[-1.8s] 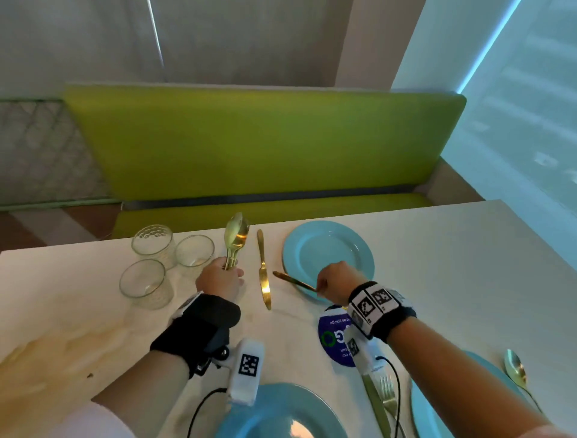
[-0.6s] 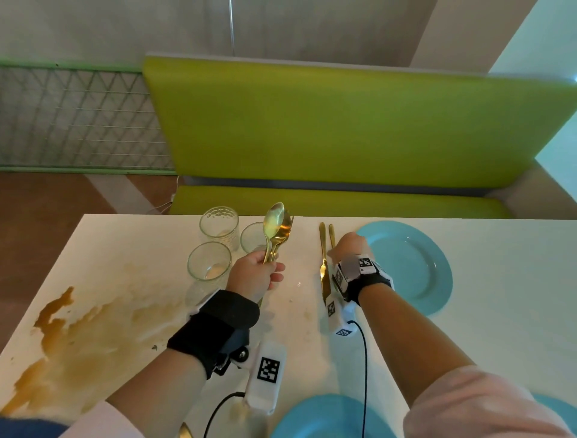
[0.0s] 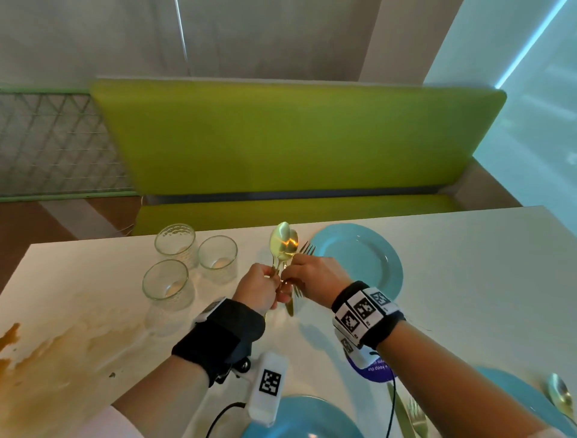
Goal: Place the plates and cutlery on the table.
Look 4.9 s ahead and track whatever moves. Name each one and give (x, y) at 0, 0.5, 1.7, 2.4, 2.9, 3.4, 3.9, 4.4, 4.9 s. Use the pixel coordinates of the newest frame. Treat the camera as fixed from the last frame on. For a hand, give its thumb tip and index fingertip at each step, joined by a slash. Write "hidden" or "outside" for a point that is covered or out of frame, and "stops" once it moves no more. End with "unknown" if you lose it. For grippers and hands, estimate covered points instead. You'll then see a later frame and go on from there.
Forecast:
gold fork: (301, 256) (304, 300) (344, 368) outside outside outside stops
gold spoon: (276, 269) (287, 282) (301, 370) (123, 399) (122, 417) (124, 425) (119, 432) outside (252, 428)
gold spoon: (282, 269) (294, 282) (310, 381) (126, 410) (123, 428) (126, 437) outside outside outside
left hand: (276, 270)/(278, 269) (292, 283)/(292, 284) (310, 385)/(319, 382) (124, 412)/(138, 402) (122, 433)/(136, 414) outside/(139, 421) outside/(133, 428) outside outside
right hand: (291, 287)/(286, 288) (310, 291)/(304, 290) (338, 410)/(343, 435) outside outside outside outside outside outside/(262, 419)

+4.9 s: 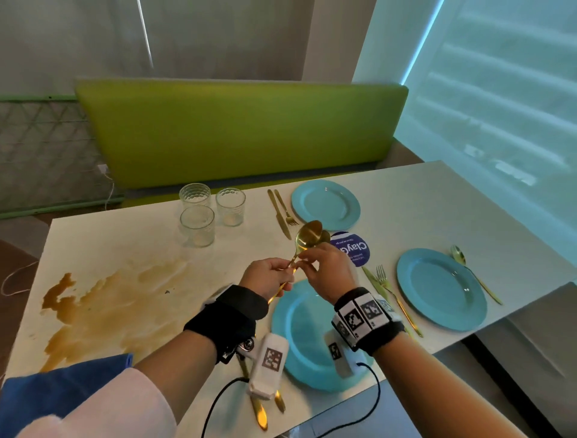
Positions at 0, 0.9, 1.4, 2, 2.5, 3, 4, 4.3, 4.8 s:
gold spoon: (293, 262) (382, 200) (363, 198) stops
gold spoon: (298, 263) (294, 208) (285, 208) (281, 208) (285, 213) (324, 232) (380, 313) (374, 311) (372, 313)
left hand: (291, 270)/(296, 266) (296, 203)/(303, 203) (290, 198)/(292, 200) (285, 201)/(289, 200) (290, 206)/(293, 206) (313, 234)/(313, 223) (306, 288)/(299, 281) (302, 287)/(298, 283) (291, 286)/(287, 283)
right hand: (299, 257)/(299, 254) (385, 210)/(383, 205) (367, 210)/(364, 204) (358, 198)/(364, 197) (360, 189)/(368, 194) (345, 216)/(342, 214) (384, 317)/(384, 318) (374, 311)/(378, 309) (377, 312)/(379, 313)

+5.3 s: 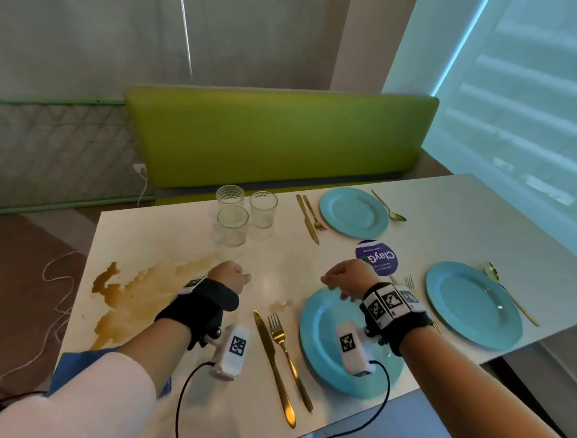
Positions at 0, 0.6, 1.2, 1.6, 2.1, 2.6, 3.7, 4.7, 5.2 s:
clear drinking glass: (233, 226) (233, 226) (235, 225) (234, 222) (295, 225) (353, 230) (366, 234) (391, 249) (391, 249)
clear drinking glass: (263, 210) (263, 210) (266, 209) (275, 208) (386, 225) (463, 251) (441, 240) stops
left hand: (251, 275)/(241, 272) (244, 236)/(209, 224) (249, 235)/(225, 218) (245, 232)/(222, 212) (312, 237)/(287, 210) (364, 243)/(343, 212) (382, 243)/(358, 219) (302, 234)/(290, 227) (250, 227)/(223, 223)
right hand: (325, 278)/(328, 281) (253, 222)/(282, 217) (252, 216)/(278, 201) (263, 213)/(283, 202) (368, 229)/(396, 216) (449, 249)/(492, 245) (424, 245)/(467, 222) (376, 254)/(399, 247) (372, 261)/(414, 249)

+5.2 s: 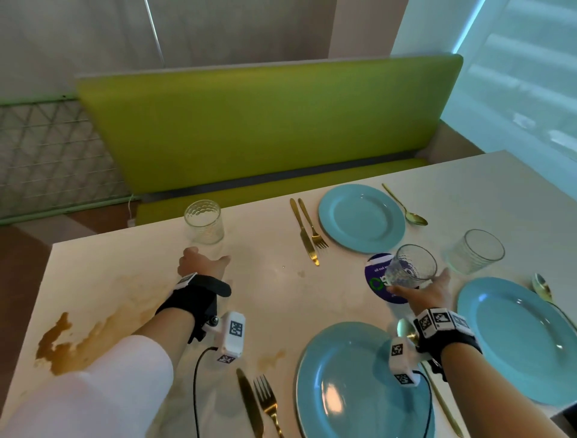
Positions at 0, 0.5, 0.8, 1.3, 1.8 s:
textured clear drinking glass: (205, 222) (205, 221) (211, 224) (296, 268) (322, 289)
left hand: (229, 255)/(196, 251) (222, 226)/(190, 218) (224, 228)/(199, 218) (307, 287)/(291, 252) (332, 314)/(315, 271)
right hand: (387, 288)/(441, 267) (396, 279)/(426, 245) (390, 281)/(414, 251) (397, 291)/(416, 266) (407, 320)/(423, 297)

